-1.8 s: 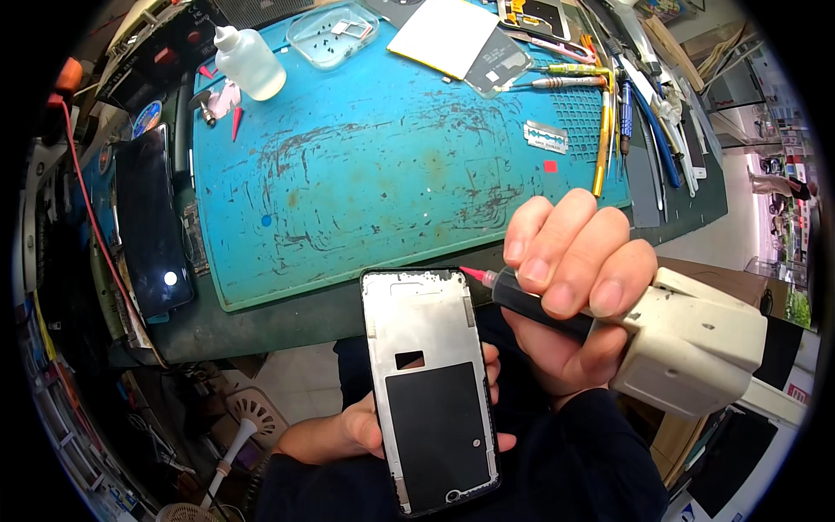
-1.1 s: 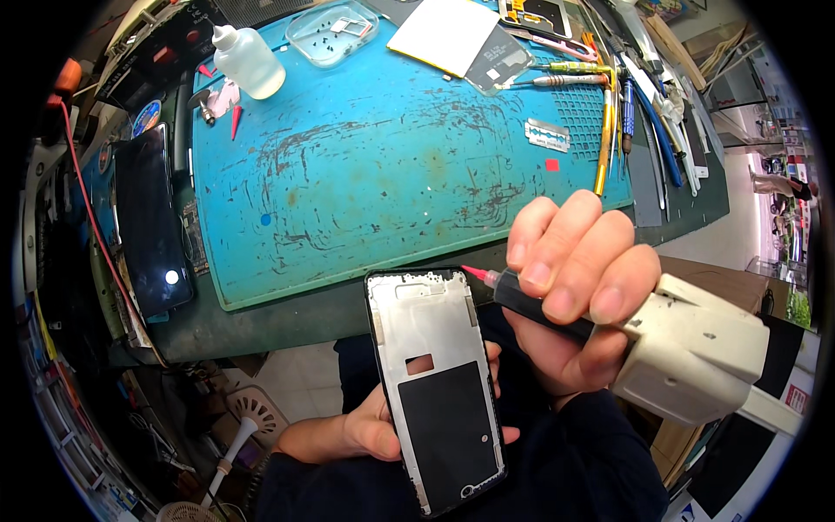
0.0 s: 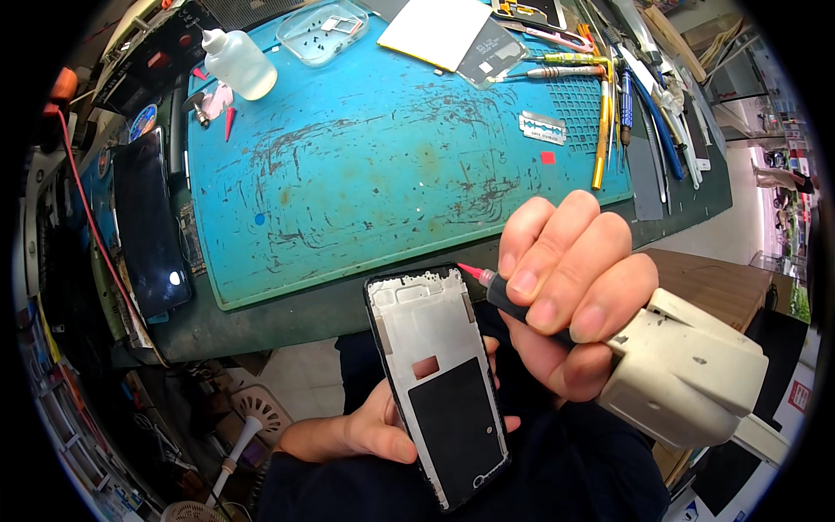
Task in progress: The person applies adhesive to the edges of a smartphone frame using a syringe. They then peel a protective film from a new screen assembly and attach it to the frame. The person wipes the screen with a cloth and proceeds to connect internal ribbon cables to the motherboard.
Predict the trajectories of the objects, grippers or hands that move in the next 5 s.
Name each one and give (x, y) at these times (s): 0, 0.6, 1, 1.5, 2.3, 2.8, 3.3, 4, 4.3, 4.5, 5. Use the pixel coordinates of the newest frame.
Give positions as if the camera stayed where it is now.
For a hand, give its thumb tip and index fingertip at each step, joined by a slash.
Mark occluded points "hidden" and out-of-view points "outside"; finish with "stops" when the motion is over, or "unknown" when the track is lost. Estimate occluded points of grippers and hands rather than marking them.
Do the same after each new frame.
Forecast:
silver and black smartphone frame: (438, 381) (436, 375) (436, 376) (436, 374) (445, 368) stops
adhesive syringe with beige dispenser gun: (626, 347) (627, 353) (618, 358) (614, 364) (617, 363) (621, 362) (624, 365) (623, 374) (622, 379) stops
left hand: (419, 453)/(486, 336) (418, 447)/(470, 327) (424, 454)/(480, 332) (417, 455)/(479, 329) (442, 459)/(480, 330) (451, 457)/(478, 326) (450, 455)/(478, 325) (454, 448)/(479, 322) (456, 446)/(476, 323) stops
right hand: (578, 400)/(578, 331) (583, 408)/(590, 342) (559, 410)/(567, 342) (546, 408)/(558, 343) (548, 409)/(561, 346) (552, 406)/(565, 342) (556, 408)/(568, 344) (558, 411)/(568, 352) (557, 413)/(567, 354) stops

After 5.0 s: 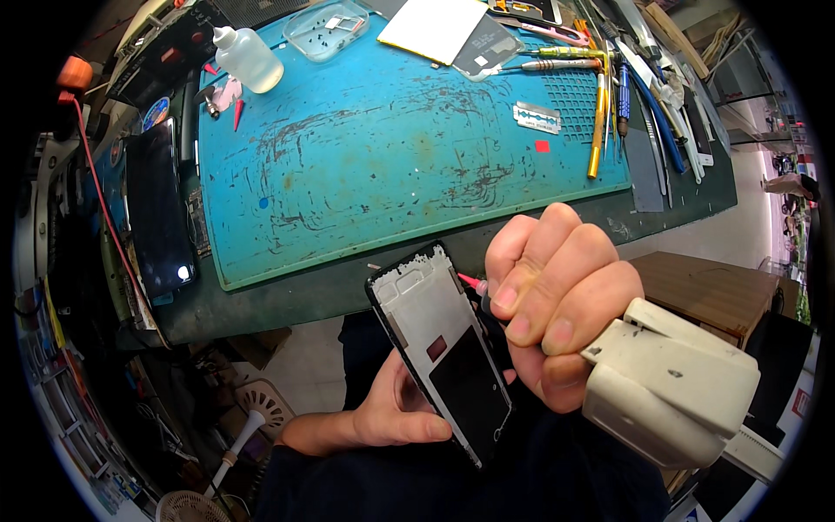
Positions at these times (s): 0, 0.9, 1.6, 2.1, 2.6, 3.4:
adhesive syringe with beige dispenser gun: (613, 365) (619, 378) (627, 391) (632, 400) (635, 411) (641, 428)
left hand: (451, 431)/(469, 315) (447, 426)/(468, 304) (432, 429)/(474, 308) (437, 429)/(477, 307) (434, 430)/(473, 302) (441, 430)/(469, 298)
right hand: (541, 396)/(556, 339) (552, 414)/(562, 359) (564, 422)/(573, 376) (570, 433)/(579, 387) (572, 443)/(586, 399) (585, 456)/(598, 415)

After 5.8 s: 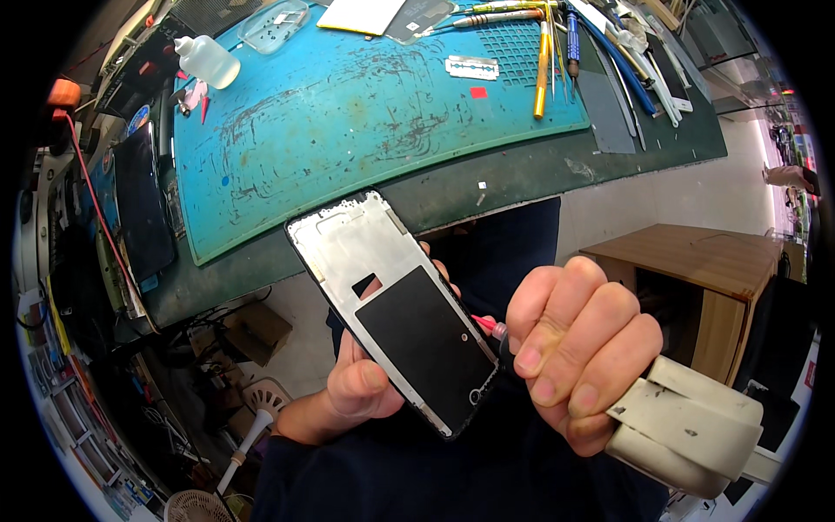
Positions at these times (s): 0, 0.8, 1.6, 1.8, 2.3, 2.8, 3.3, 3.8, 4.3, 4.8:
silver and black smartphone frame: (395, 308) (397, 308) (390, 309) (386, 311) (380, 313) (373, 314) (368, 321) (367, 333) (372, 360) (312, 345)
adhesive syringe with beige dispenser gun: (630, 411) (639, 416) (641, 417) (642, 417) (646, 416) (645, 411) (645, 408) (647, 405) (648, 391) (607, 209)
left hand: (379, 377)/(416, 246) (382, 373)/(418, 241) (383, 379)/(404, 238) (382, 383)/(399, 238) (383, 390)/(387, 235) (390, 401)/(376, 235) (401, 410)/(367, 235) (412, 435)/(362, 239) (431, 460)/(380, 283) (377, 414)/(260, 282)
right hand: (565, 446)/(581, 403) (548, 433)/(590, 410) (584, 451)/(594, 417) unknown

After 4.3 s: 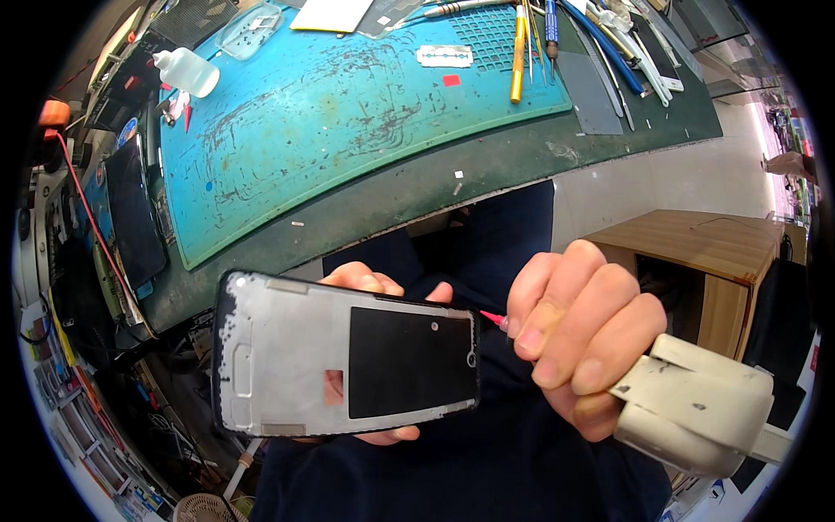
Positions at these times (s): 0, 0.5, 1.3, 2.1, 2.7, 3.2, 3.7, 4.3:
silver and black smartphone frame: (347, 358) (293, 344) (295, 341) (295, 341) (281, 350) (286, 361) stops
adhesive syringe with beige dispenser gun: (639, 389) (570, 182) (513, 170) (511, 171) (580, 216) (563, 224) (566, 225) (564, 218)
left hand: (415, 459)/(350, 279) (361, 413)/(242, 284) (365, 433)/(233, 294) (372, 438)/(236, 290) (352, 428)/(219, 296) (354, 438)/(222, 302) (367, 436)/(225, 304) (362, 435)/(227, 301)
right hand: (576, 435)/(591, 381) (599, 285)/(570, 146) (491, 245)/(462, 212) (483, 253)/(453, 210) (620, 330)/(596, 161) (565, 317)/(503, 244) (548, 313)/(495, 247) (556, 301)/(498, 226)

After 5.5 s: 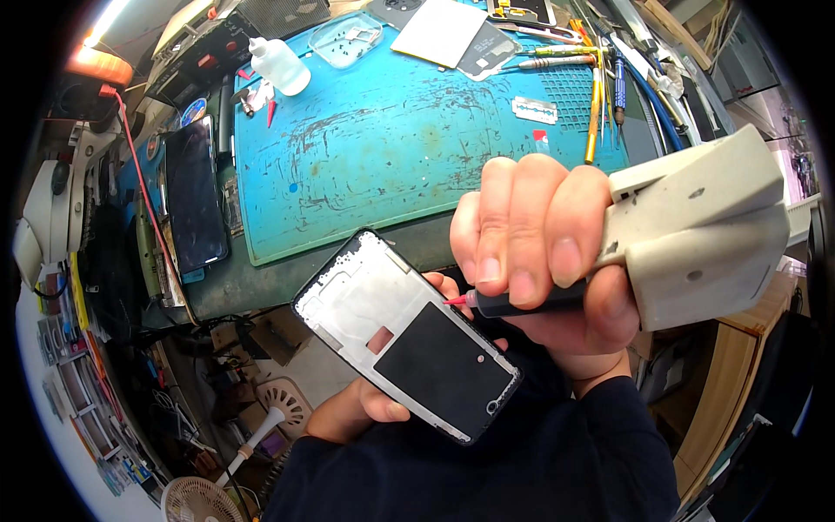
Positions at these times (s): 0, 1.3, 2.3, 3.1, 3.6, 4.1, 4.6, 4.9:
silver and black smartphone frame: (406, 335) (410, 336) (395, 354) (404, 313) (405, 316) (405, 318) (404, 317) (408, 311)
adhesive syringe with beige dispenser gun: (622, 258) (622, 251) (701, 281) (624, 388) (617, 381) (617, 377) (645, 370) (661, 365)
left hand: (401, 419)/(435, 268) (412, 409)/(451, 280) (458, 411)/(389, 277) (477, 356)/(365, 263) (470, 352)/(370, 275) (454, 344)/(370, 276) (462, 349)/(370, 274) (475, 344)/(366, 260)
right hand: (639, 320)/(571, 272) (639, 300)/(569, 265) (740, 307)/(732, 202) (624, 429)/(589, 386) (610, 431)/(573, 382) (604, 429)/(569, 381) unknown

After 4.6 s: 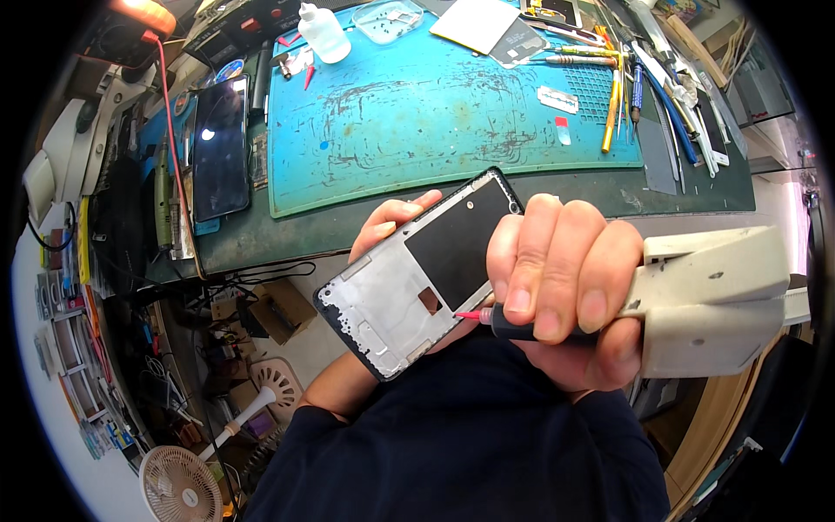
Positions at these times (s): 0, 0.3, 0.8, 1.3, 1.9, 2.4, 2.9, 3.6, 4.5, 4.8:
silver and black smartphone frame: (423, 273) (426, 270) (417, 267) (419, 266) (419, 267) (419, 268) (419, 269) (420, 269) (409, 256) (375, 149)
adhesive syringe with beige dispenser gun: (666, 310) (680, 308) (694, 287) (704, 281) (697, 294) (685, 296) (682, 295) hidden (761, 339) (787, 241)
left hand: (475, 315)/(394, 224) (487, 315)/(392, 211) (463, 325)/(370, 211) stops

